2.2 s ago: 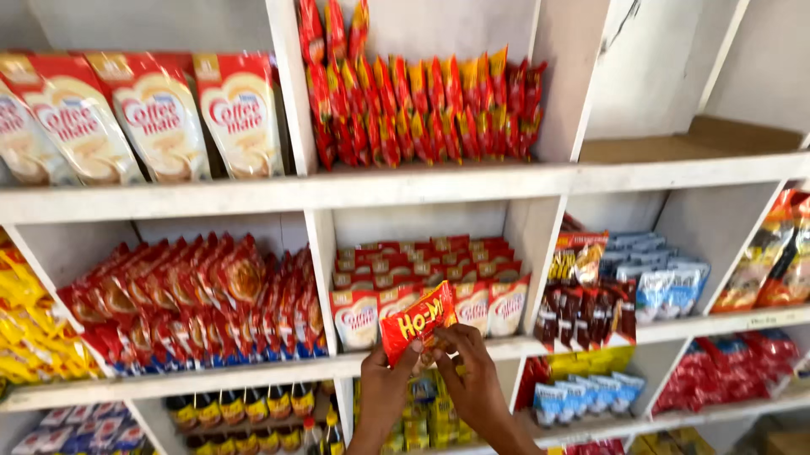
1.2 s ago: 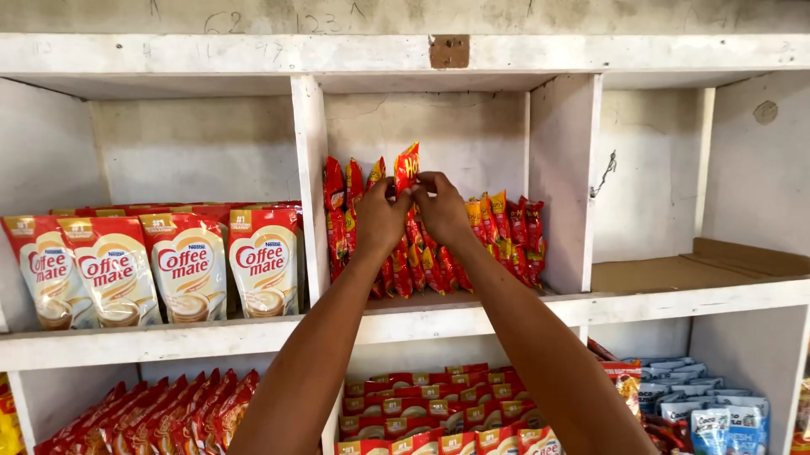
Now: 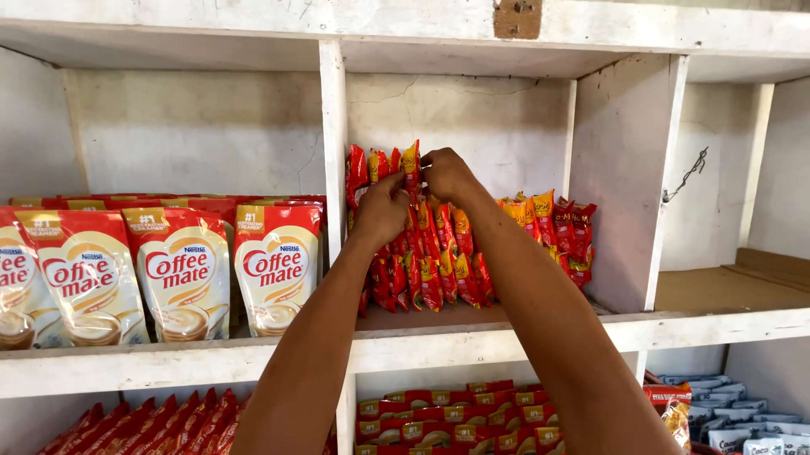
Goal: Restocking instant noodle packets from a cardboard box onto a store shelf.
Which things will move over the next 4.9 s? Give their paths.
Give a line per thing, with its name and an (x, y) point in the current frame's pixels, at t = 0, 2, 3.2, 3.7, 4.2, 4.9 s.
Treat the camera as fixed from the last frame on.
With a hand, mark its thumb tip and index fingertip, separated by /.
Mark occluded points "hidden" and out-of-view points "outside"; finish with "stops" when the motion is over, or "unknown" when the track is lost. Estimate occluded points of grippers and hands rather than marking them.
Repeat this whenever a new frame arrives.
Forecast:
left hand: (404, 193)/(400, 173) outside outside outside outside outside
right hand: (422, 174)/(420, 168) outside outside outside outside outside

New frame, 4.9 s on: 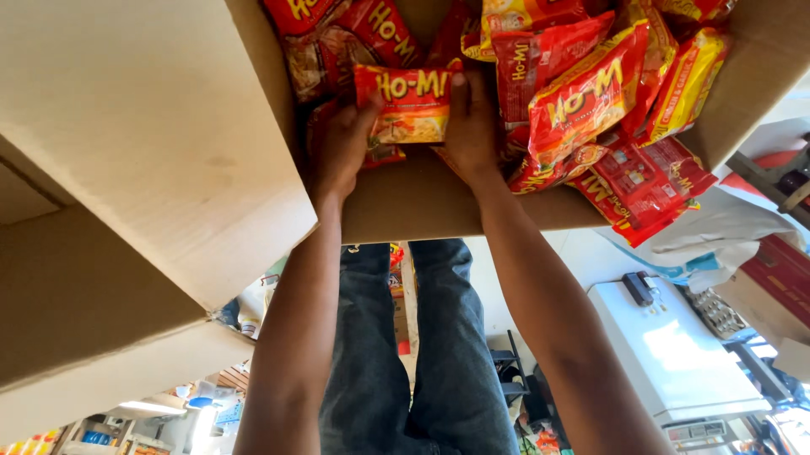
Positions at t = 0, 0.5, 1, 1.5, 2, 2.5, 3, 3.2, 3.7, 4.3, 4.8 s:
red Ho-Mi noodle packet: (405, 104) (404, 117) (409, 124) (419, 198) (458, 288) hidden hidden hidden hidden hidden hidden
left hand: (374, 99)/(384, 99) (360, 91)/(380, 100) (380, 120)/(391, 116) (395, 218)/(391, 206) (380, 368)/(374, 306) unknown
right hand: (456, 76)/(449, 79) (457, 82)/(439, 91) (463, 93)/(446, 98) (449, 207)/(448, 183) (537, 304)/(512, 245) unknown

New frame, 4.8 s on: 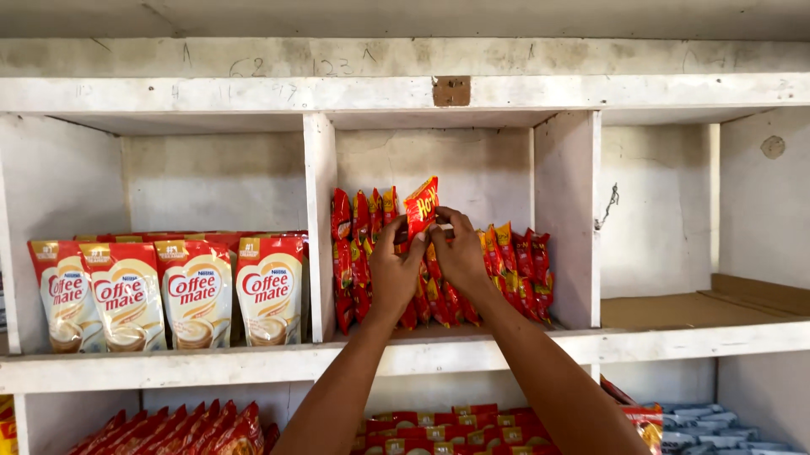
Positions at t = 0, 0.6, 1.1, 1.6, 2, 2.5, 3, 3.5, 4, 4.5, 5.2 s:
red Ho-Mi noodle packet: (421, 207) (409, 197) (401, 204) stops
left hand: (421, 235)/(406, 217) (409, 213)/(399, 195) (405, 222)/(396, 205) (394, 214)/(390, 208) (385, 210)/(380, 201) (381, 210)/(377, 202) (401, 226)/(390, 222) (394, 218)/(386, 221) (391, 215)/(383, 217) stops
right hand: (433, 225)/(437, 209) (418, 204)/(419, 194) (410, 207)/(412, 196) (409, 207)/(409, 197) (406, 211)/(408, 197) (406, 211)/(407, 204) (408, 213)/(404, 209) (414, 211)/(414, 202) (400, 219)/(408, 214) (410, 214)/(413, 205) (408, 216)/(408, 205)

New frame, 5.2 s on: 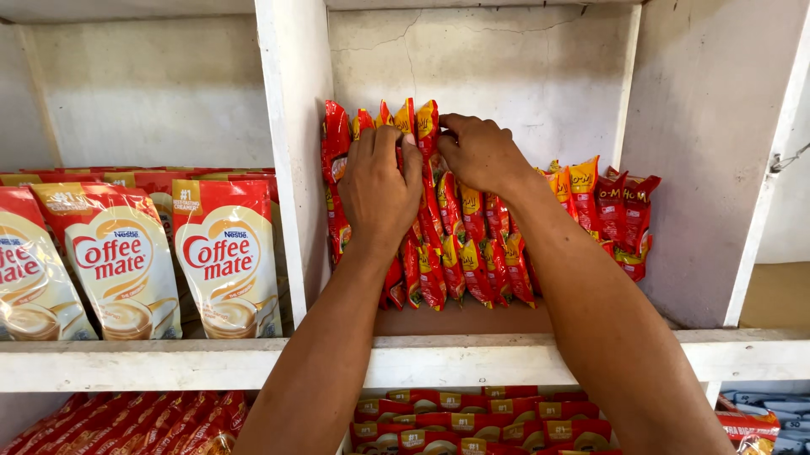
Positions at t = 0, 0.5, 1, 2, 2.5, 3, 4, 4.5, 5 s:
red Ho-Mi noodle packet: (428, 129) (431, 131) (432, 128) (424, 159) (424, 159) hidden hidden hidden hidden
left hand: (410, 139)/(399, 144) (409, 139)/(398, 145) (407, 137)/(396, 143) (394, 204)/(393, 192) unknown

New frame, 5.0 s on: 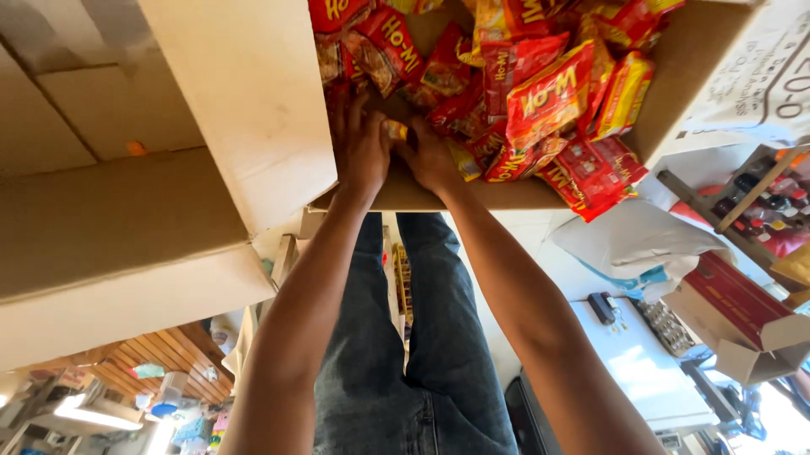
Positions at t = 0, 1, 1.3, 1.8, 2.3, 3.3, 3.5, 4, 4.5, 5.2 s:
red Ho-Mi noodle packet: (392, 130) outside outside hidden hidden hidden hidden hidden hidden hidden
left hand: (386, 127)/(382, 113) outside outside unknown
right hand: (395, 144)/(403, 120) outside outside unknown

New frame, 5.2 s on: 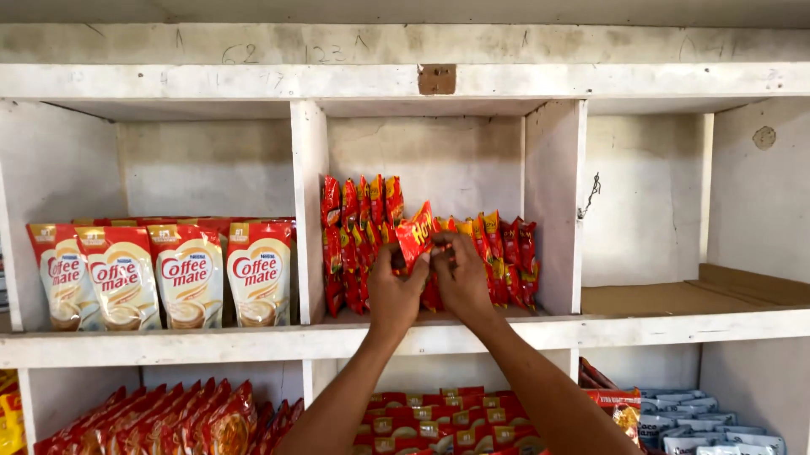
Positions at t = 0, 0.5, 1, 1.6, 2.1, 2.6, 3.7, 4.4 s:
red Ho-Mi noodle packet: (415, 235) (416, 190) (414, 183) (410, 193) (410, 199) stops
left hand: (426, 256)/(409, 247) (421, 202)/(407, 193) (418, 202)/(405, 192) (412, 209)/(404, 195) (400, 209)/(394, 194) (405, 215)/(398, 206) (401, 214)/(397, 206) (398, 212)/(393, 206)
right hand: (437, 250)/(438, 239) (428, 197)/(432, 192) (426, 190)/(426, 183) (420, 191)/(419, 188) (417, 191)/(418, 191) (416, 192)/(418, 199) (407, 202)/(419, 206) (409, 213)/(424, 211)

